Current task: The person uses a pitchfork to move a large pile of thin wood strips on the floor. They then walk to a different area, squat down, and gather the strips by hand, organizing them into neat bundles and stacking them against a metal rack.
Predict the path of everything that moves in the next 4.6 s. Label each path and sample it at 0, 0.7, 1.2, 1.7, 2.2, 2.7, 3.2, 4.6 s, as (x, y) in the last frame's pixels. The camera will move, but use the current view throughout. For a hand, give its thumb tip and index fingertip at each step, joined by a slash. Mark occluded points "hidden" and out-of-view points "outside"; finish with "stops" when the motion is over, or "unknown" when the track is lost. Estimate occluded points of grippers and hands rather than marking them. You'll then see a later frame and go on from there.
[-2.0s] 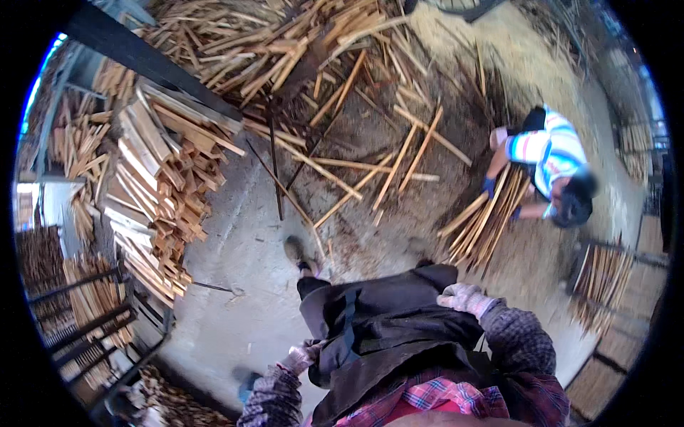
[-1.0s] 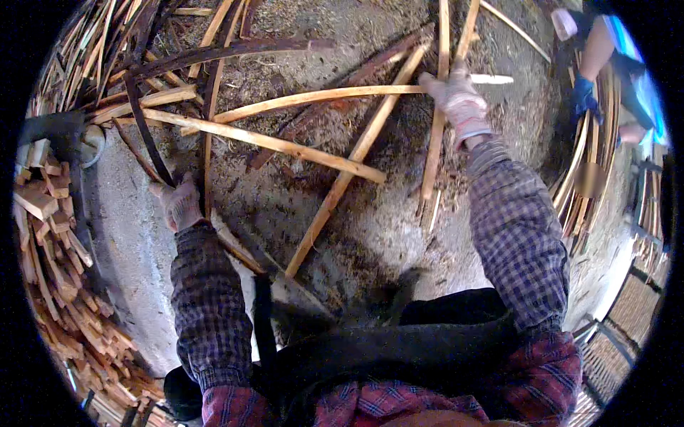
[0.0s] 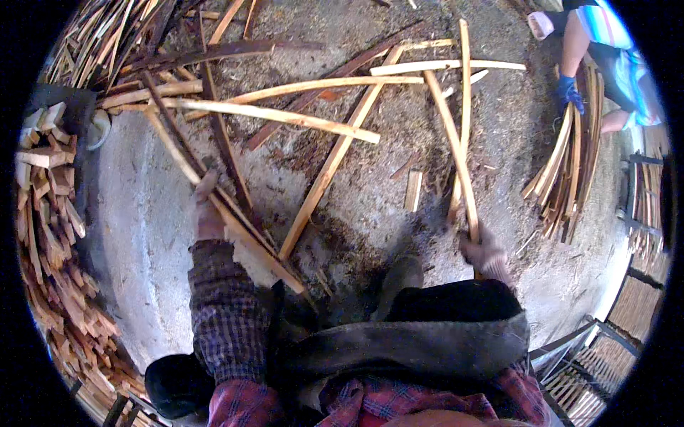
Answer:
large bundle of light and dark wood strips: (219, 201) (215, 209) (236, 199) (239, 204) (234, 200) (226, 205) (262, 176) (294, 173)
small bunch of long pale wood strips: (457, 144) (466, 125) (457, 58) (480, 84) (582, 181) (569, 161) (540, 187) hidden
left hand: (212, 173)/(217, 165) (192, 175)/(196, 170) (217, 174)/(226, 172) (219, 179)/(224, 175) (206, 184)/(209, 179) (199, 189)/(203, 181) (249, 169)/(234, 156) (281, 148)/(280, 147)
right hand: (462, 241)/(472, 225) (461, 167)/(471, 162) (438, 62)/(454, 69) (496, 53)/(504, 59) (567, 179)/(582, 176) (556, 165)/(565, 173) (520, 214)/(534, 218) (374, 184)/(400, 149)

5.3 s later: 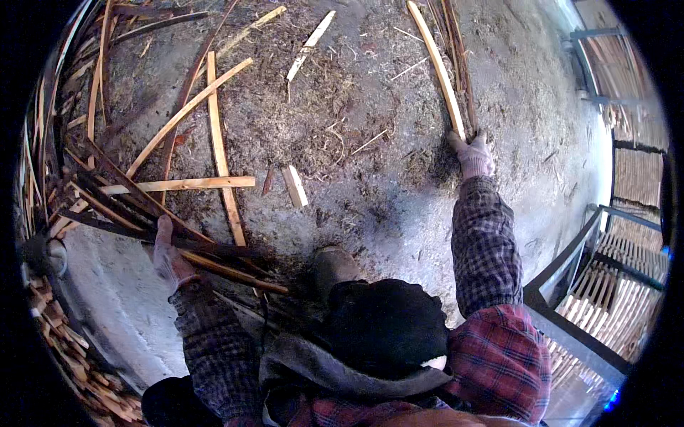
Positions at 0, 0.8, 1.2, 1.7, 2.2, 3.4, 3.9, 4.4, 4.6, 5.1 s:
large bundle of light and dark wood strips: (173, 237) (170, 239) (173, 228) (178, 226) (191, 235) (203, 272) (195, 258) (188, 237) (179, 239) (181, 217)
thick pale wood strip: (442, 77) (355, 98) (146, 231) (157, 234) (172, 249) (186, 283) (183, 277) (177, 257) (168, 257) (168, 233)
short bark-backed wood strip: hidden (373, 25) (334, 33) (335, 49) hidden hidden hidden hidden hidden hidden
long thin curved pale wood strip: (184, 110) (184, 110) (184, 110) (184, 110) (184, 110) (220, 152) (217, 124) (384, 33) outside (132, 187)
broad flat tan wood strip: (221, 160) (221, 160) (221, 160) (221, 160) (221, 160) (275, 219) (273, 200) outside outside (129, 170)
long dark bark strip: (187, 85) (187, 85) (187, 85) (187, 85) (187, 85) (203, 163) (210, 139) (440, 15) (313, 54) (136, 195)
left hand: (164, 219)/(164, 214) (159, 228)/(163, 220) (170, 218)/(179, 212) (181, 217)/(167, 215) (201, 241)/(200, 240) (179, 267)/(186, 257) (166, 252)/(169, 235) (173, 231)/(174, 216) (166, 228)/(169, 218) (180, 210)/(185, 208)
right hand: (453, 138)/(485, 136) (352, 187)/(348, 170) (210, 248)/(215, 210) (321, 82)/(336, 69) (234, 65)/(190, 57) (318, 161)/(290, 123) (355, 112)/(317, 70) (555, 77)/(562, 40) (458, 88)/(465, 62) (226, 195)/(208, 134)

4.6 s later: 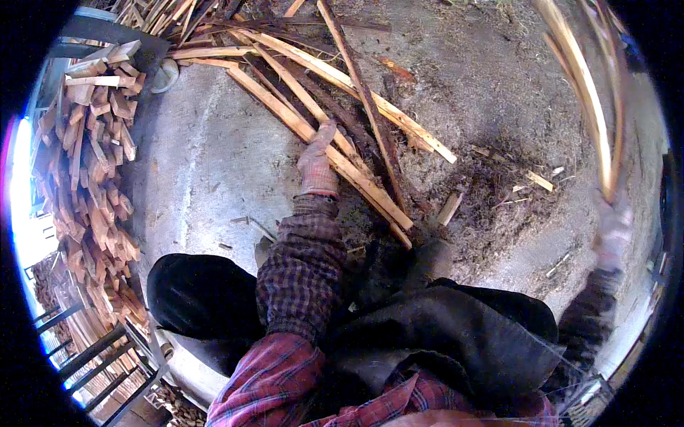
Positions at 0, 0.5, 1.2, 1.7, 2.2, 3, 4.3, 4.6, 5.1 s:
large bundle of light and dark wood strips: (329, 144) (339, 130) (363, 118) (368, 135) (283, 122) (265, 160) (287, 143) (296, 150) (299, 159)
thick pale wood strip: (323, 146) (334, 136) (349, 130) (361, 153) (266, 142) hidden hidden hidden hidden
long thin curved pale wood strip: (588, 91) (324, 72) (341, 70) (342, 74) (263, 78) hidden hidden hidden hidden
broad flat tan wood strip: (615, 80) (342, 56) (349, 62) (343, 75) (275, 82) hidden hidden hidden hidden
long dark bark strip: (545, 104) (320, 81) (348, 96) (342, 91) (256, 96) hidden hidden hidden hidden
small bunch of short pale wood pieces: hidden hidden hidden hidden hidden (251, 52) (242, 39) (271, 41) (271, 54)
left hand: (329, 127)/(331, 122) (348, 124)/(342, 128) (346, 140)/(368, 136) (381, 156)/(380, 141) (278, 143)/(293, 128) (261, 165)/(276, 164) (286, 171)/(296, 164) (287, 172)/(300, 166) (283, 184)/(294, 174)
right hand: (597, 190)/(608, 176) (406, 143)/(421, 91) (367, 122)/(374, 117) (401, 168)/(405, 155) (289, 155)/(301, 127) (320, 35)/(331, 8) (280, 38)/(285, 24) (307, 35)/(307, 28) (340, 90)/(352, 63)

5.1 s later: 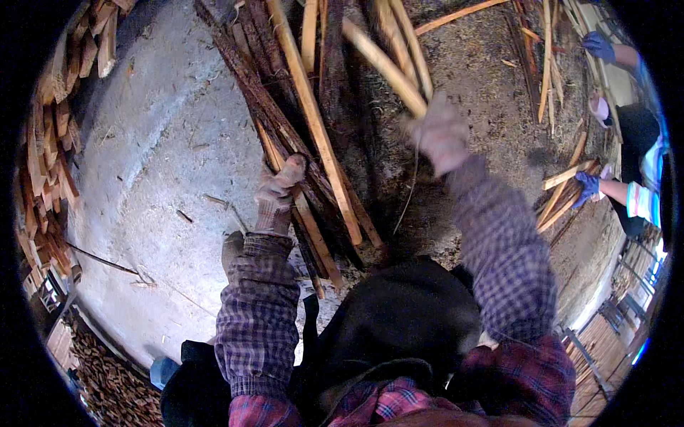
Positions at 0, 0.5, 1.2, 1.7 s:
small bunch of short pale wood pieces: (395, 64) (364, 139) stops
wide dark bark slab: hidden (395, 5) (419, 49) (389, 119)
right hand: (399, 123)/(429, 104) (402, 105)/(434, 89) (425, 90)/(420, 85) (424, 149)/(460, 119)

